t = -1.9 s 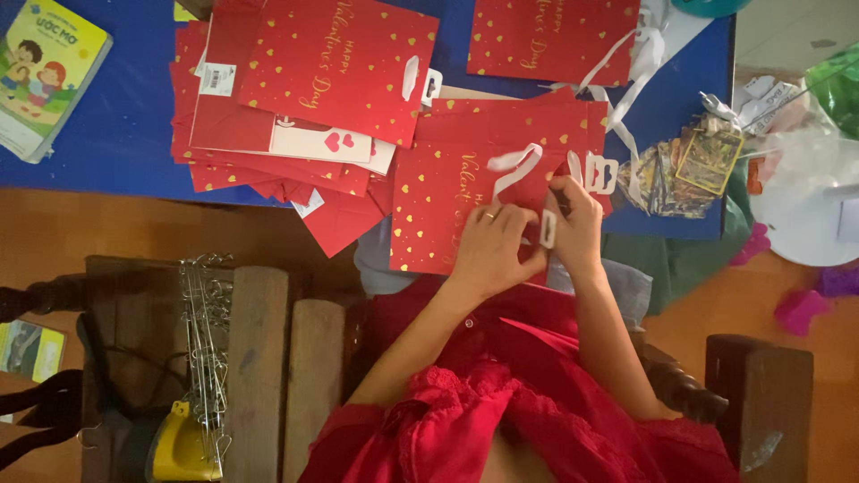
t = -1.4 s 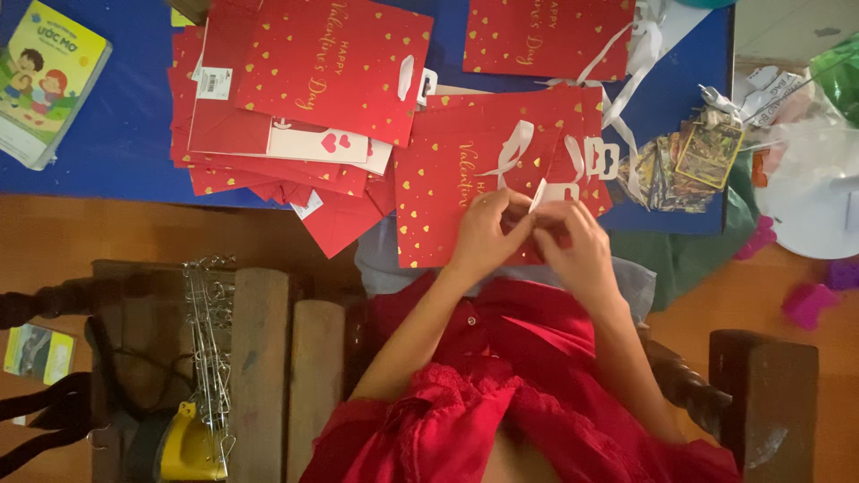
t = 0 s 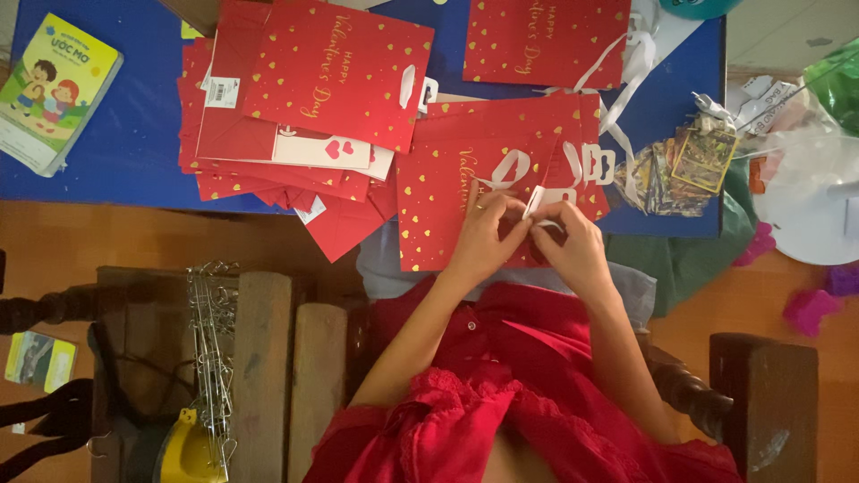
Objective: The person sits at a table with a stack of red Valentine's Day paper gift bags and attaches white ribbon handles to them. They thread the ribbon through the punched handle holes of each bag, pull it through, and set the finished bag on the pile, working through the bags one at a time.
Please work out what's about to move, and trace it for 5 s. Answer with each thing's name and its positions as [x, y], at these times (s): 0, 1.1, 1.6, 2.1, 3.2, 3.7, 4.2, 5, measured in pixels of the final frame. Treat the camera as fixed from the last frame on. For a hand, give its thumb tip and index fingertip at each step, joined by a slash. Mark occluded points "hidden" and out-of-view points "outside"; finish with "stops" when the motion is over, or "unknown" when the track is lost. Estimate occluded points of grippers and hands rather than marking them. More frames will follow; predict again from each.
white ribbon handle: [510, 169] [511, 185] [507, 189] [501, 190] [478, 186] [475, 193] [473, 198] [527, 227]

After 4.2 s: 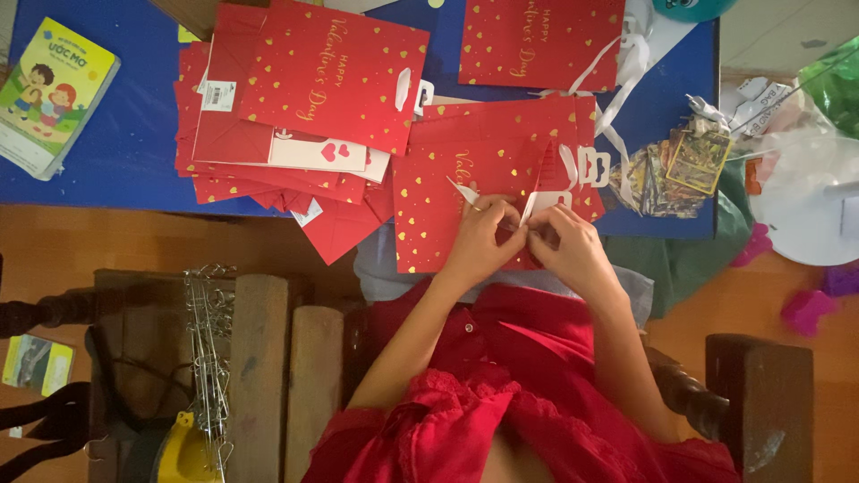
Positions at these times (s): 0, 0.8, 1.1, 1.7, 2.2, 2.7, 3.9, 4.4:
white ribbon handle: [470, 196] [525, 225] [542, 226] [544, 216] [540, 231] stops

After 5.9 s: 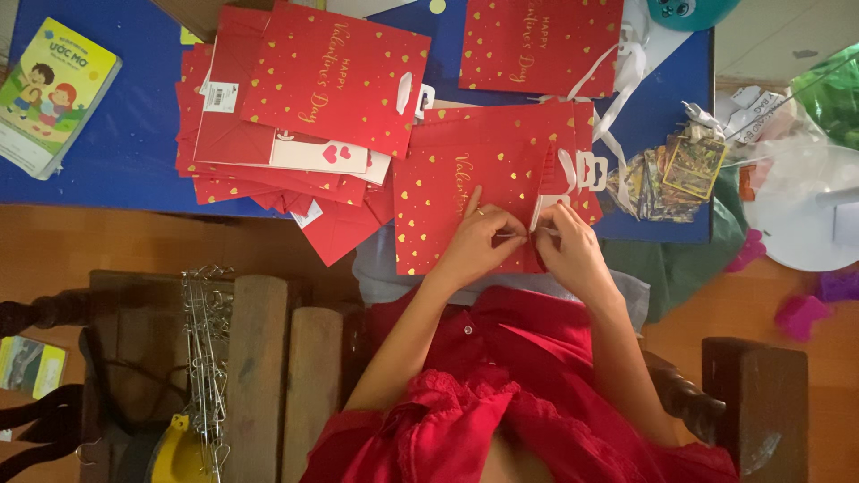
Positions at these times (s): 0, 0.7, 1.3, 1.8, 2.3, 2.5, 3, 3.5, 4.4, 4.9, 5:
white ribbon handle: [533, 233] [533, 233] [534, 233] [533, 234] [533, 233] [533, 233] [535, 233] [546, 234] [615, 210] [607, 175] [606, 151]
left hand: [522, 240]/[520, 237] [522, 240]/[520, 234] [522, 238]/[520, 233] [521, 240]/[519, 235] [517, 231]/[516, 222] [518, 229]/[513, 217] [523, 231]/[514, 220] [528, 230]/[521, 223] stops
right hand: [543, 232]/[539, 221] [546, 230]/[538, 222] [542, 231]/[538, 221] [545, 234]/[535, 224] [546, 233]/[533, 223] [546, 233]/[532, 223] [544, 233]/[537, 224] [542, 235]/[539, 220] [638, 134]/[630, 127] [603, 156]/[600, 138] [597, 181]/[596, 166]

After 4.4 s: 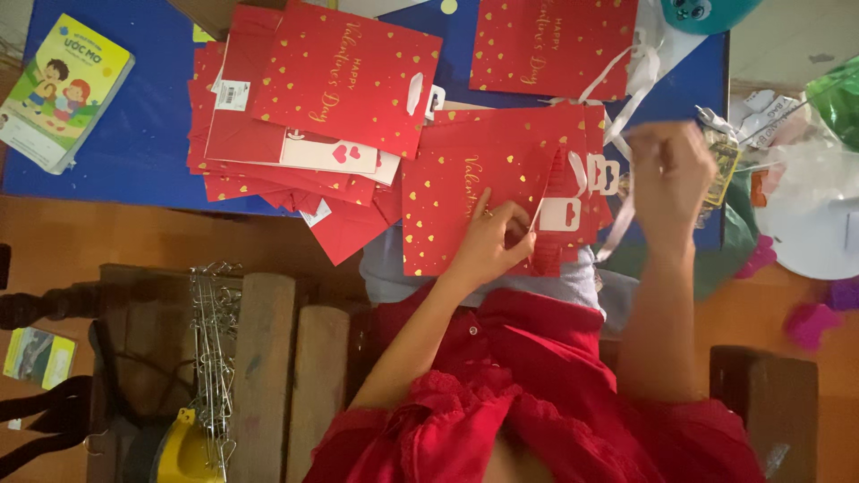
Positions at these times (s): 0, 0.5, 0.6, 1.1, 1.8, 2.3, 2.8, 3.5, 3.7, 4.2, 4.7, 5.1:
red Valentine's gift bag: [481, 211] [481, 214] [482, 214] [481, 212] [508, 204] [559, 134] [528, 65] stops
white ribbon handle: [621, 219] [619, 188] [619, 163] [635, 224] stops
red Valentine's gift bag with barcode sticker: hidden hidden hidden hidden [509, 139] [509, 139] [512, 197] [513, 192] [509, 196] [499, 201] [476, 217] [479, 218]
white ribbon handle: hidden hidden hidden hidden hidden hidden [579, 186] [579, 186] [579, 186] [579, 186] [544, 200] [551, 204]
left hand: [531, 236]/[523, 227] [532, 243]/[524, 230] [532, 245]/[525, 228] [513, 227]/[507, 214] [530, 232]/[526, 235] [543, 242]/[532, 240] [551, 247]/[547, 234] [565, 265]/[552, 225] [558, 246]/[551, 216] [545, 250]/[539, 221] [529, 213]/[522, 221] [541, 219]/[530, 219]
right hand: [646, 141]/[637, 135] [610, 163]/[607, 144] [603, 187]/[602, 173] [568, 225]/[589, 194] [606, 238]/[602, 228] [644, 184]/[669, 146] [597, 170]/[604, 140] [538, 170]/[544, 136] [562, 203]/[568, 172] [567, 202]/[571, 186] [539, 229]/[536, 221] [576, 222]/[575, 208]

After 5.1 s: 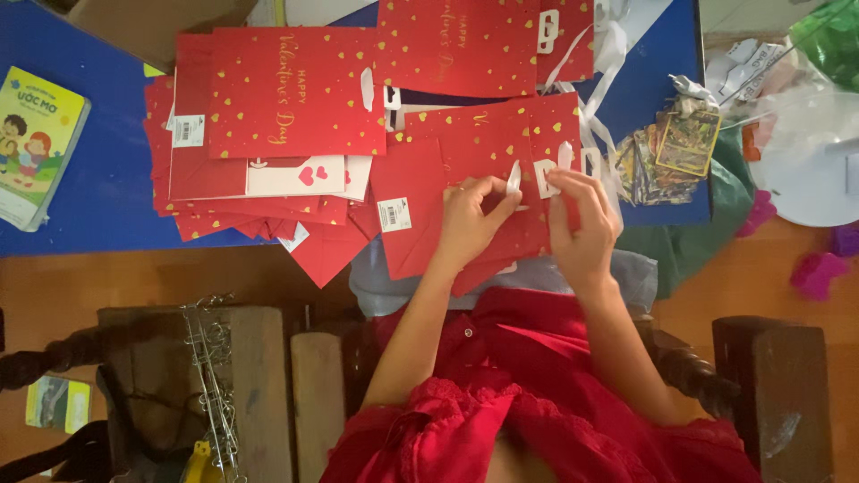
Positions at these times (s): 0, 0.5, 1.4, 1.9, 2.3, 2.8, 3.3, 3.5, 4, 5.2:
white ribbon handle: [514, 180] [508, 189] [486, 216] [492, 211] [483, 199] [486, 205] [480, 199] [470, 186] [477, 191] [483, 200]
left hand: [519, 195]/[509, 197] [519, 210]/[507, 208] [489, 184]/[491, 181] [490, 187]/[492, 185] [500, 186]/[494, 169] [484, 172]/[484, 172] [489, 177]/[490, 173] [485, 172]/[479, 165] [482, 170]/[479, 167] [500, 176]/[497, 166]
right hand: [554, 194]/[551, 179] [541, 194]/[539, 169] [503, 195]/[499, 182] [522, 170]/[519, 172] [517, 173]/[515, 171] stops

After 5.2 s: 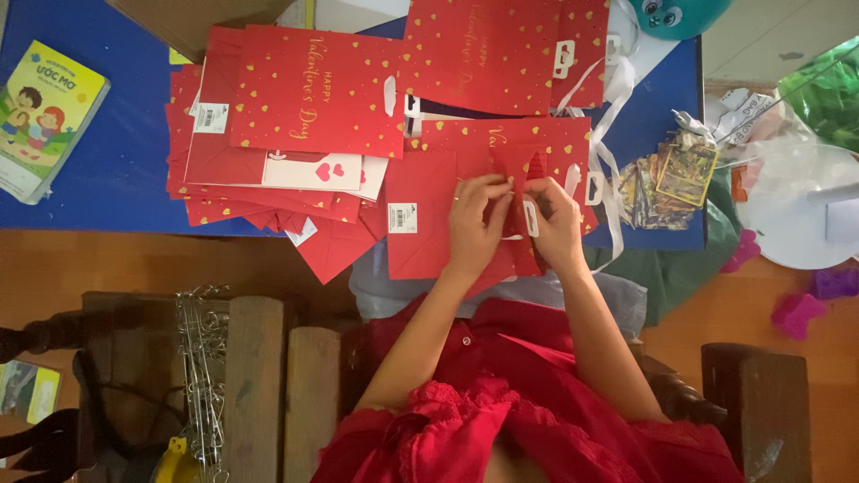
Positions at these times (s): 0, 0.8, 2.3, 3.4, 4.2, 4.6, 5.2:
white ribbon handle: [499, 215] [497, 205] [497, 207] [490, 205] [492, 208] [481, 189] [483, 189]
left hand: [508, 195]/[506, 185] [508, 197]/[504, 191] [499, 193]/[497, 191] [494, 190]/[494, 189] [488, 180]/[492, 180] [538, 247]/[519, 228] [539, 246]/[505, 237]
right hand: [520, 194]/[520, 187] [522, 194]/[520, 189] [522, 194]/[520, 188] [519, 196]/[518, 189] [533, 184]/[530, 177] [534, 181]/[533, 166] [539, 227]/[533, 215]

